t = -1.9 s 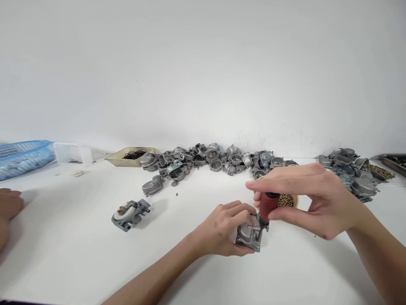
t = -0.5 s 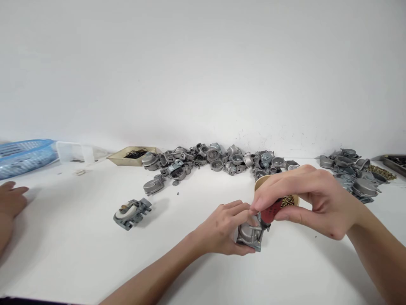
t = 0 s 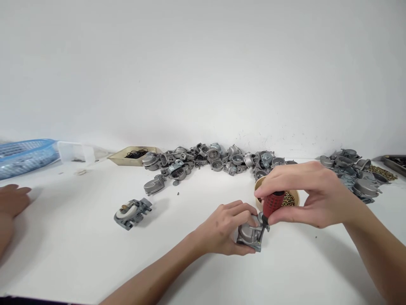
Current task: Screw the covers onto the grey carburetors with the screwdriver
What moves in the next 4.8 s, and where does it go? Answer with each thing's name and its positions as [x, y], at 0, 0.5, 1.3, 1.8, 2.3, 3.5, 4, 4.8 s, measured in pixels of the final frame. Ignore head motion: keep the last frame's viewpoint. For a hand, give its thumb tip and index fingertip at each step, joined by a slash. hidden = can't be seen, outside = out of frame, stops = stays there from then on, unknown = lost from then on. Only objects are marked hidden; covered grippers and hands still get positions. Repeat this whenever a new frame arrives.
red-handled screwdriver: hidden hidden hidden hidden hidden hidden [297, 170] [283, 195]
left hand: [259, 251]/[257, 226] [259, 252]/[255, 226] [260, 250]/[255, 228] [259, 250]/[255, 227] [260, 249]/[255, 227] [258, 243]/[253, 222] [257, 254]/[253, 225] [245, 230]/[249, 221]
right hand: [267, 218]/[257, 205] [261, 215]/[260, 214] [271, 212]/[263, 215] [268, 209]/[254, 207] [274, 218]/[261, 216] [265, 199]/[260, 200] [299, 171]/[304, 166] [288, 194]/[279, 193]

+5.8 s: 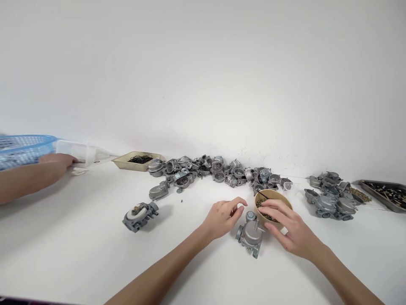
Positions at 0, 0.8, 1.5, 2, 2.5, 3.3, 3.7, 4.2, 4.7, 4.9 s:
grey carburetor with cover: [251, 236] [251, 239] [256, 242] [369, 190] [374, 211] [363, 210] stops
left hand: [241, 206]/[245, 207] [235, 206]/[240, 207] [230, 205]/[235, 206] [228, 205]/[233, 207] [226, 208]/[231, 210] [226, 208]/[231, 209] [224, 208]/[231, 211] [225, 210]/[230, 215] [206, 193]/[211, 190] [156, 197]/[145, 189]
right hand: [268, 222]/[257, 211] [260, 258]/[243, 227] [260, 262]/[250, 237] [362, 198]/[354, 182] [375, 212]/[368, 205] [372, 213]/[355, 201] [371, 212]/[354, 201] [321, 195]/[322, 206] [235, 257]/[247, 263] [237, 261]/[249, 263]

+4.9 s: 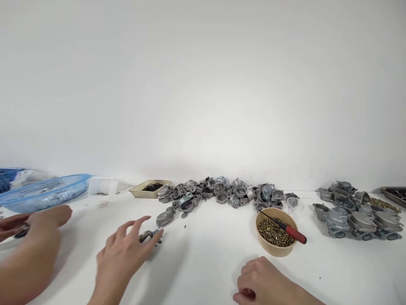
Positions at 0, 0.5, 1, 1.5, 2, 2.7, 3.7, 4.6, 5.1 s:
grey carburetor body with white float: [150, 240] [209, 225] [252, 255] [250, 254] [250, 253] [250, 253] [250, 253] [250, 255] [249, 257]
grey metal carburetor cover: [165, 218] [165, 218] [165, 218] [165, 218] [186, 217] [223, 216] [235, 226] [253, 236] [249, 250]
left hand: [161, 224]/[153, 217] [212, 233]/[214, 221] [263, 282]/[258, 244] [259, 280]/[259, 238] unknown
right hand: [240, 295]/[252, 297] [250, 258]/[259, 274] [260, 239]/[256, 245] [255, 251]/[257, 252] [255, 250]/[259, 252] [261, 233]/[254, 232] [258, 231]/[252, 224] [257, 239]/[258, 226] [256, 260]/[255, 247]

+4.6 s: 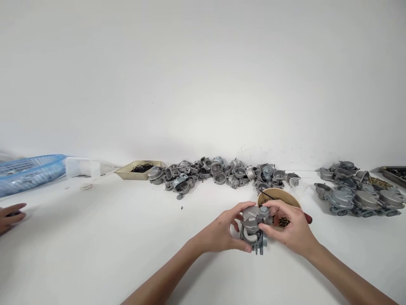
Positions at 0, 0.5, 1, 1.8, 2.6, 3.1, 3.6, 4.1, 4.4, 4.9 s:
grey carburetor body with white float: [254, 238] [252, 240] [252, 239] [250, 246] [252, 237] stops
grey metal carburetor cover: [256, 219] [251, 232] stops
left hand: [254, 253]/[255, 204] [254, 256]/[258, 222] [249, 261]/[257, 218] [251, 258]/[255, 229] [261, 261]/[254, 228] [259, 251]/[260, 219] [262, 255]/[262, 221] [258, 259]/[257, 218] [263, 256]/[264, 228] [265, 251]/[262, 225]
right hand: [262, 222]/[262, 209] [260, 243]/[259, 230] [269, 221]/[255, 216] [266, 230]/[256, 226] [262, 239]/[260, 232] [272, 213]/[264, 213] [277, 213]/[273, 221] [276, 209]/[274, 214] [275, 213]/[271, 218] [270, 238]/[265, 254]

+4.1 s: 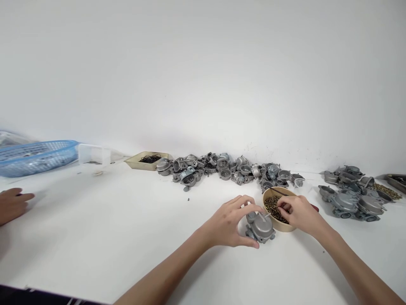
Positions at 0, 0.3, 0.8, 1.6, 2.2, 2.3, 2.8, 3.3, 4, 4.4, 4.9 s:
left hand: [265, 251]/[264, 213] [268, 249]/[270, 223] [270, 244]/[268, 220] [264, 244]/[272, 222] [263, 242]/[272, 218] [265, 243]/[271, 214] [263, 242]/[269, 219] [256, 235]/[268, 220] [248, 228]/[268, 221] [249, 228]/[269, 221] [265, 245]/[267, 222]
right hand: [280, 207]/[278, 211] [281, 209]/[277, 214] [277, 232]/[271, 247] [279, 216]/[268, 216] [276, 206]/[270, 208] [276, 207]/[271, 210] [279, 208]/[274, 212] [278, 209]/[274, 213] [276, 210]/[268, 214] [275, 211]/[270, 214] [281, 207]/[273, 210]

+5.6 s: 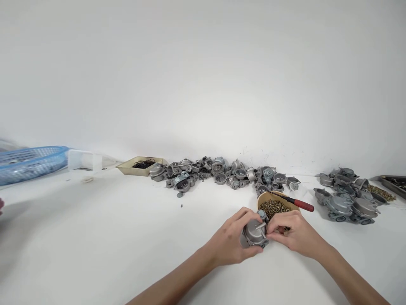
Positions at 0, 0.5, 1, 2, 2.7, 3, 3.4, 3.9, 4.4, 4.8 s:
red-handled screwdriver: [294, 202] [294, 202] [294, 202] [296, 184] [280, 200] [278, 202] [275, 209] stops
left hand: [263, 251]/[261, 225] [260, 249]/[261, 226] [262, 246]/[258, 224] [264, 261]/[258, 231] [257, 251]/[256, 228] [254, 249]/[256, 229] stops
right hand: [263, 233]/[270, 241] [267, 234]/[263, 242] [295, 210]/[295, 210] [304, 175]/[299, 167] [281, 197]/[268, 190] [279, 198]/[263, 191] [277, 209]/[258, 203] [275, 207]/[256, 199] [274, 206]/[259, 189] [274, 206]/[261, 195]

